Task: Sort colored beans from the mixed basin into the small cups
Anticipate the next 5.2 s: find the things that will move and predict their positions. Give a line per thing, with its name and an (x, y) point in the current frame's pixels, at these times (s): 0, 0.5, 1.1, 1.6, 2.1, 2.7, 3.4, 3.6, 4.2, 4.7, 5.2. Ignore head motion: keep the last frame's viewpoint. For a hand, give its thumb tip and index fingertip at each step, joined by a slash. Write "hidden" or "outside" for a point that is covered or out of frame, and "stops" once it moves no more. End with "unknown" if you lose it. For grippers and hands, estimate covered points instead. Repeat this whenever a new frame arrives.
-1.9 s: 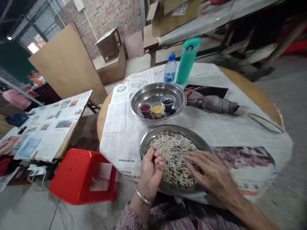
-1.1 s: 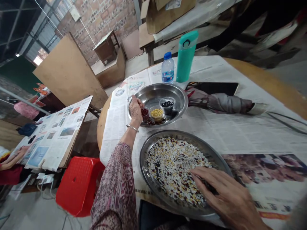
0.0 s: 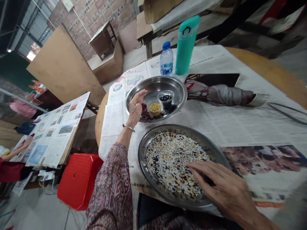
left hand: (143, 100)/(147, 92) (146, 100)/(147, 95) (167, 161)/(166, 146) (135, 113)/(138, 113) (129, 94)/(139, 92) (172, 142)/(171, 134) (170, 134)/(174, 135) (169, 135)/(174, 135) (167, 156)/(168, 156) (167, 160)/(171, 160) (163, 165)/(161, 160)
right hand: (194, 169)/(188, 166) (193, 169)/(188, 165) (196, 169)/(190, 168) (196, 171)/(191, 169) (195, 170)/(190, 168) (205, 170)/(201, 169) (205, 168)/(202, 169) (204, 168)/(201, 169) (203, 168)/(200, 169) (201, 168)/(197, 169) (199, 169)/(195, 169)

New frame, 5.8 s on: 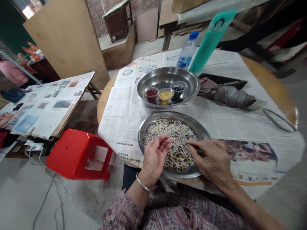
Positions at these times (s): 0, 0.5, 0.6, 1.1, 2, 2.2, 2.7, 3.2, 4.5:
right hand: (188, 145)/(186, 145) (175, 122)/(171, 121) (174, 123)/(171, 122) (174, 123)/(172, 123) (172, 137)/(165, 135) (176, 124)/(172, 124) (174, 124)/(172, 124) (169, 135)/(167, 136) (163, 123)/(159, 122)

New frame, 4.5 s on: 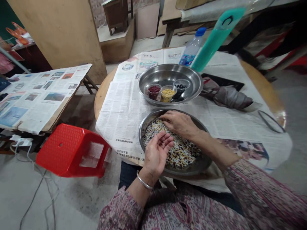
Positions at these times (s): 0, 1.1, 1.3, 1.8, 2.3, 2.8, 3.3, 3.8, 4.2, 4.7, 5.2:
left hand: (157, 134)/(165, 132) (157, 133)/(161, 132) (157, 133)/(163, 132) (165, 137)/(166, 134) (156, 133)/(164, 132) (156, 132)/(165, 132) (155, 133)/(164, 131) (156, 133)/(164, 132) (158, 133)/(166, 132) stops
right hand: (164, 120)/(159, 119) (170, 132)/(167, 132) (170, 136)/(167, 136) (173, 120)/(169, 121) (171, 119)/(169, 120) (181, 126)/(179, 129) (169, 124)/(165, 125) (172, 121)/(170, 123) (179, 122)/(174, 122) (173, 122)/(170, 124) (181, 127)/(176, 128)

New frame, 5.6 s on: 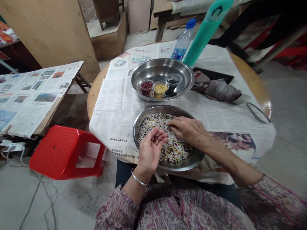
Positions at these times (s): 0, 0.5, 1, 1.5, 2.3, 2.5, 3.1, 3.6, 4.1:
left hand: (152, 131)/(159, 129) (150, 131)/(159, 128) (150, 131)/(159, 128) (157, 132)/(156, 130) (151, 130)/(159, 129) (153, 133)/(156, 129) (157, 136)/(156, 130) (147, 130)/(159, 128) (144, 130)/(156, 130)
right hand: (172, 126)/(168, 127) (166, 130)/(162, 132) (163, 130)/(162, 134) (170, 136)/(166, 139) (167, 132)/(164, 134) (175, 131)/(172, 132) (168, 139)/(165, 141) (166, 130)/(158, 128) (172, 156)/(168, 159)

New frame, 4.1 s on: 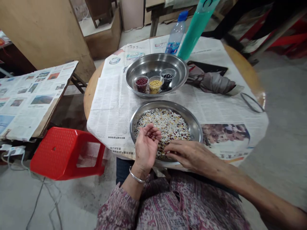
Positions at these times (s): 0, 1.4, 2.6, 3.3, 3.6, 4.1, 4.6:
left hand: (140, 127)/(152, 126) (146, 126)/(152, 132) (142, 57)/(146, 60) (148, 73)/(153, 68) (140, 122)/(144, 121) (138, 135)/(146, 133) (137, 136)/(141, 137)
right hand: (168, 151)/(165, 154) (179, 139)/(175, 139) (181, 141)/(175, 139) (178, 141)/(175, 139) (190, 132)/(186, 136) (194, 115)/(191, 125) (163, 76)/(159, 78)

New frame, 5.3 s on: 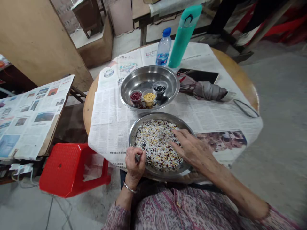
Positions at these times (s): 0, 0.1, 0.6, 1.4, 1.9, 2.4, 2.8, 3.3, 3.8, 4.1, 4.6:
left hand: (143, 152)/(142, 155) (144, 152)/(143, 154) (144, 152)/(144, 154) (145, 153)/(144, 154) (145, 154)/(144, 155) (155, 155)/(156, 151) (176, 154)/(178, 153) (161, 138)/(163, 135) (151, 128)/(153, 129) (156, 142)/(161, 139) (159, 141)/(160, 143)
right hand: (173, 139)/(169, 131) (167, 136)/(164, 129) (162, 161)/(157, 163) (143, 146)/(137, 141) (170, 154)/(166, 150) (182, 149)/(176, 147) (186, 150)/(180, 144) (188, 148)/(181, 141) stops

